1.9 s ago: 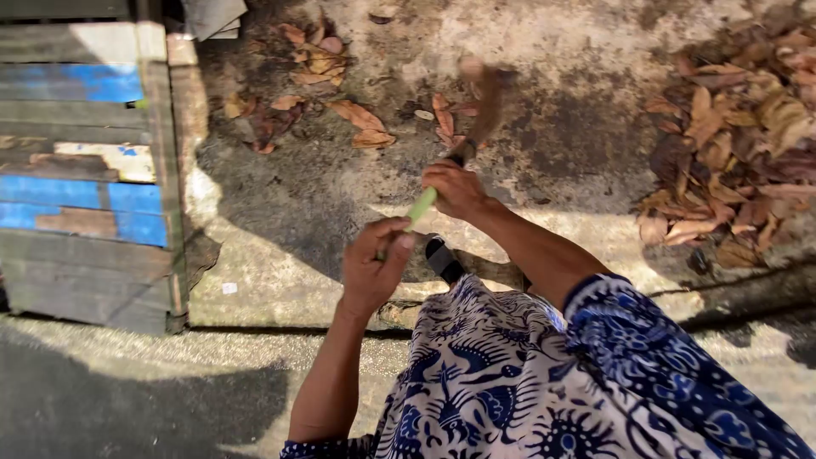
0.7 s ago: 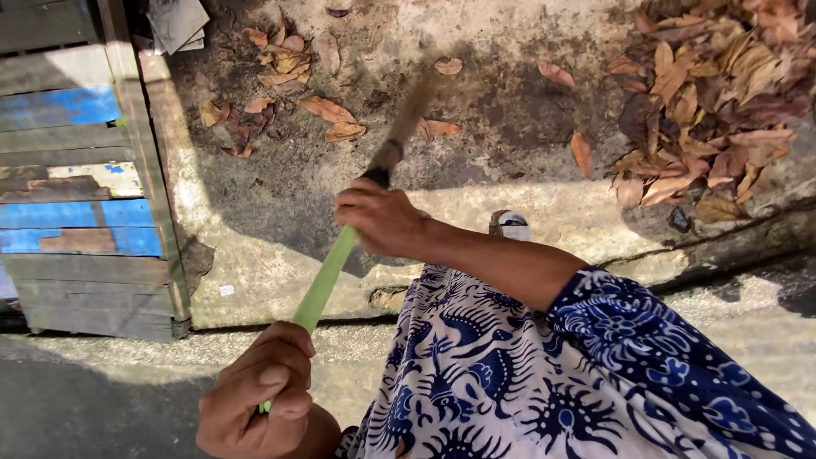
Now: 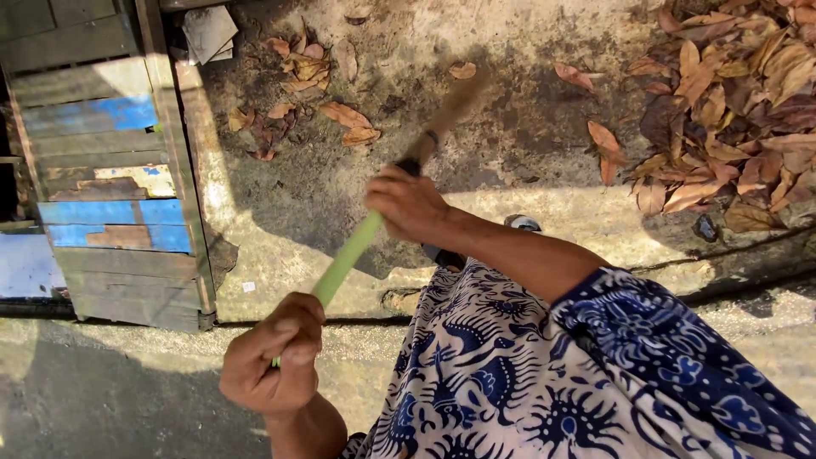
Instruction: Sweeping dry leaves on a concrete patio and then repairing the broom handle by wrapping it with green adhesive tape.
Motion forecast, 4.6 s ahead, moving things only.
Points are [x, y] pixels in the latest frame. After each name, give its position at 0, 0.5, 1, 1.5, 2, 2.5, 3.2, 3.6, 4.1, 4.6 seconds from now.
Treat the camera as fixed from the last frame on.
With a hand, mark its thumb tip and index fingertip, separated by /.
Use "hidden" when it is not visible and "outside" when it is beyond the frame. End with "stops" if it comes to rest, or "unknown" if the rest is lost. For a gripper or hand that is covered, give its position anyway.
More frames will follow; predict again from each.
stick broom with green handle: [385, 204] [452, 187] [501, 178] [493, 200] [442, 205] [370, 213] [354, 207] [342, 211] [337, 236] [368, 221]
long orange-brown dry leaf: [344, 115] [344, 115] [344, 115] [344, 115] [344, 115] [344, 115] [344, 115] [344, 115] [344, 115] [389, 106]
left hand: [299, 346]/[284, 317] [402, 259]/[398, 245] [475, 229]/[474, 213] [457, 284]/[456, 261] [419, 324]/[408, 298] [385, 335]/[367, 313] [334, 353]/[322, 335] [326, 330]/[313, 318] [288, 380]/[279, 360] [328, 329]/[316, 309]
right hand: [385, 213]/[378, 212] [453, 196]/[444, 197] [490, 181]/[484, 181] [486, 202]/[481, 203] [447, 213]/[440, 210] [379, 221]/[369, 219] [360, 220]/[354, 213] [349, 221]/[345, 222] [354, 239]/[341, 241] [380, 228]/[368, 230]

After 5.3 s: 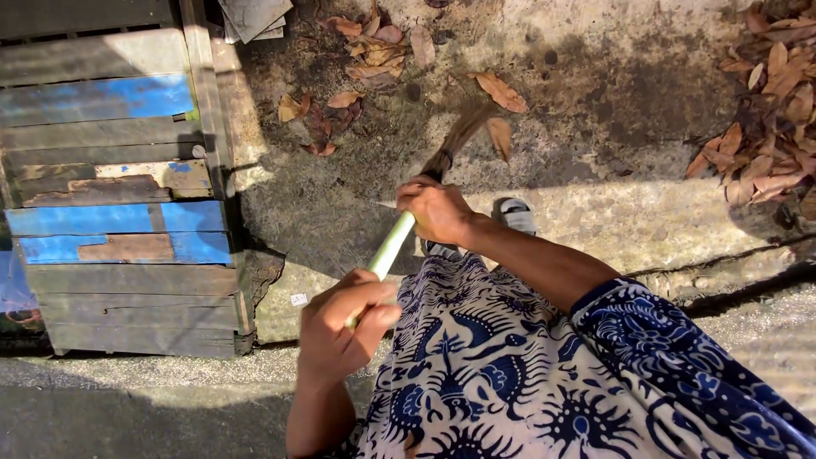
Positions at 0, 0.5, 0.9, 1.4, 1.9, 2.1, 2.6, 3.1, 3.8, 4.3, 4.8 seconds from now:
stick broom with green handle: [418, 204] [446, 185] [431, 217] [515, 214] [583, 217] [564, 210] [565, 213] [478, 204] [224, 131] [140, 140] [204, 154]
long orange-brown dry leaf: [501, 92] [524, 106] [658, 134] [658, 134] [783, 166] outside hidden hidden hidden hidden hidden
small orange-brown dry leaf: [500, 136] [512, 143] [525, 141] [620, 152] [617, 157] [657, 148] [727, 116] hidden hidden hidden hidden
left hand: [389, 304]/[385, 285] [427, 252]/[422, 238] [411, 380]/[394, 356] [482, 342]/[477, 320] [546, 273]/[551, 258] [534, 339]/[532, 337] [534, 292]/[539, 279] [453, 270]/[445, 250] [198, 191]/[182, 174] [21, 258]/outside [90, 255]/[63, 237]
right hand: [420, 219]/[404, 214] [438, 200]/[433, 197] [421, 228]/[410, 228] [493, 221]/[482, 220] [561, 224]/[559, 219] [540, 215]/[521, 211] [546, 218]/[539, 217] [472, 211]/[464, 208] [262, 147]/[242, 139] [208, 173]/[191, 160] [257, 176]/[239, 171]

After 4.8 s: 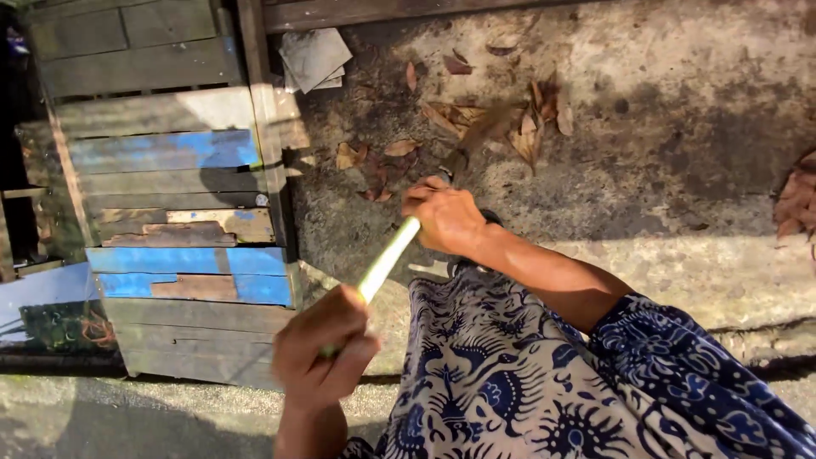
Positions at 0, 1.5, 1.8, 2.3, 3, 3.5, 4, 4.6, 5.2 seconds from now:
stick broom with green handle: [425, 210] [673, 240] [692, 254] [713, 257] [790, 263] [808, 270] [604, 226] [580, 225] [675, 233]
left hand: [376, 337]/[359, 318] [700, 331]/[699, 307] [774, 400]/[778, 366] [759, 376]/[764, 353] [786, 375]/[803, 354] [794, 334]/[799, 309] [672, 350]/[667, 324] [614, 347]/[602, 321] [729, 392]/[726, 361]
right hand: [432, 224]/[412, 219] [613, 247]/[614, 240] [623, 252]/[620, 250] [646, 265]/[639, 262] [726, 262]/[716, 262] [754, 263]/[739, 259] [557, 234]/[556, 225] [547, 229]/[539, 227] [621, 243]/[613, 236]

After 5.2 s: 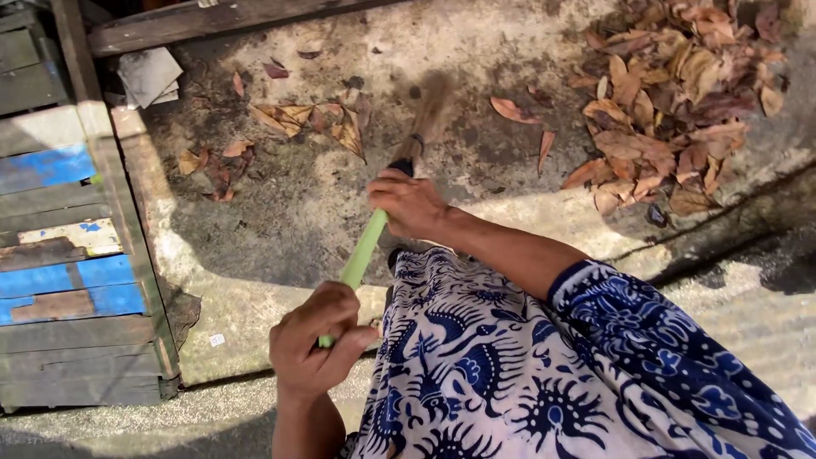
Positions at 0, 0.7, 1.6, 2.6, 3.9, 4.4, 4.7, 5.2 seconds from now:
stick broom with green handle: [388, 200] [390, 218] [247, 239] [330, 226] [415, 187] [456, 198] [329, 195] [307, 198]
left hand: [372, 330]/[348, 303] [369, 342]/[342, 319] [244, 332]/[233, 328] [272, 331]/[250, 321] [335, 268]/[326, 251] [390, 241]/[389, 229] [298, 332]/[271, 303] [272, 274]/[252, 257]
right hand: [396, 218]/[383, 212] [398, 225]/[392, 224] [281, 244]/[271, 241] [338, 242]/[338, 232] [403, 206]/[404, 194] [449, 205]/[445, 200] [332, 216]/[329, 202] [320, 214]/[313, 202]

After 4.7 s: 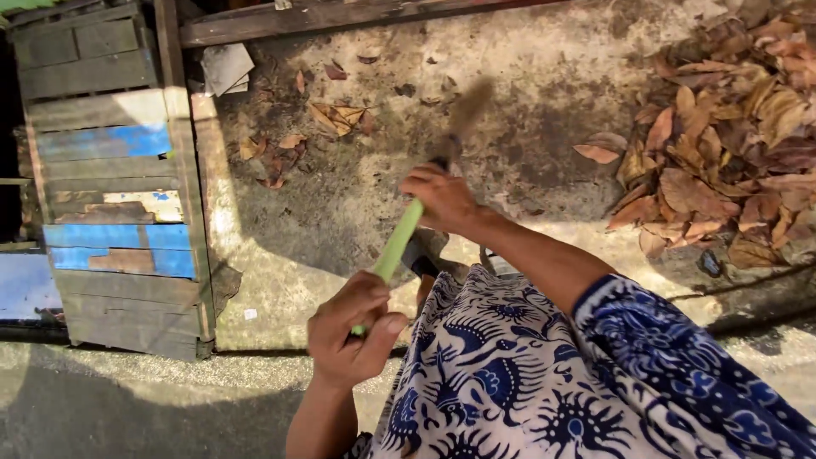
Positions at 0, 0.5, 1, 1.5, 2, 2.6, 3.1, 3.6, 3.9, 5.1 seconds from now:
stick broom with green handle: [425, 190] [389, 190] [407, 147] [502, 182] [571, 203] [583, 190] [566, 142] [549, 153] [529, 154] [392, 219]
left hand: [403, 322]/[383, 291] [359, 261]/[343, 242] [394, 241]/[375, 222] [453, 272]/[450, 254] [527, 258]/[525, 234] [547, 236]/[547, 211] [555, 217]/[556, 194] [530, 253]/[528, 228] [523, 225]/[518, 202] [404, 329]/[397, 308]
right hand: [409, 211]/[409, 197] [390, 207]/[385, 195] [394, 163]/[396, 158] [473, 194]/[479, 185] [542, 219]/[539, 209] [544, 207]/[546, 197] [530, 162]/[531, 149] [509, 170]/[512, 161] [499, 174]/[500, 164] [396, 233]/[392, 222]

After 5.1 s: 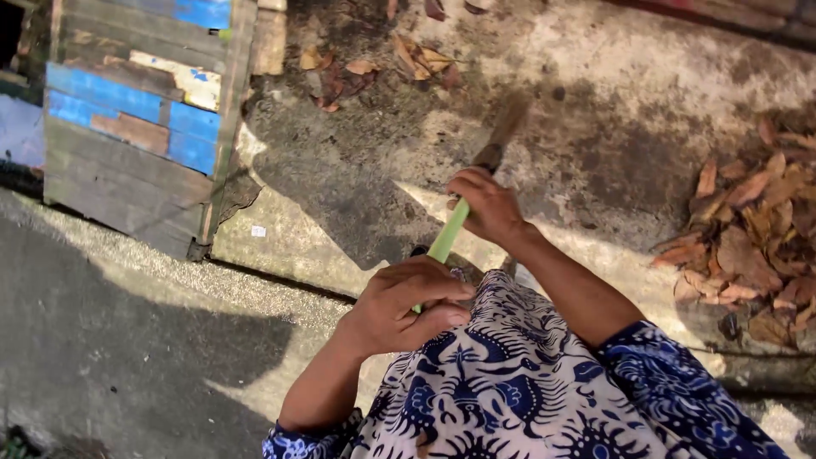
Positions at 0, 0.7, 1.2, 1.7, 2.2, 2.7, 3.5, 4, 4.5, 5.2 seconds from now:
stick broom with green handle: [469, 191] [380, 153] [341, 154] [349, 135] [297, 58] outside [224, 24] [222, 34] [307, 25] [448, 89]
left hand: [464, 312]/[466, 289] [360, 237]/[353, 217] [241, 226]/[223, 199] [247, 187]/[232, 161] [234, 107]/[231, 89] [113, 47]/[89, 23] [158, 58]/[146, 35] [142, 87]/[127, 60] [219, 101]/[199, 67] [377, 146]/[377, 111]
right hand: [451, 205]/[452, 193] [378, 173]/[374, 159] [358, 162]/[357, 163] [357, 156]/[356, 151] [313, 94]/[303, 82] [221, 41]/[218, 22] [257, 66]/[248, 48] [253, 72]/[242, 60] [328, 65]/[315, 47] [436, 111]/[433, 100]

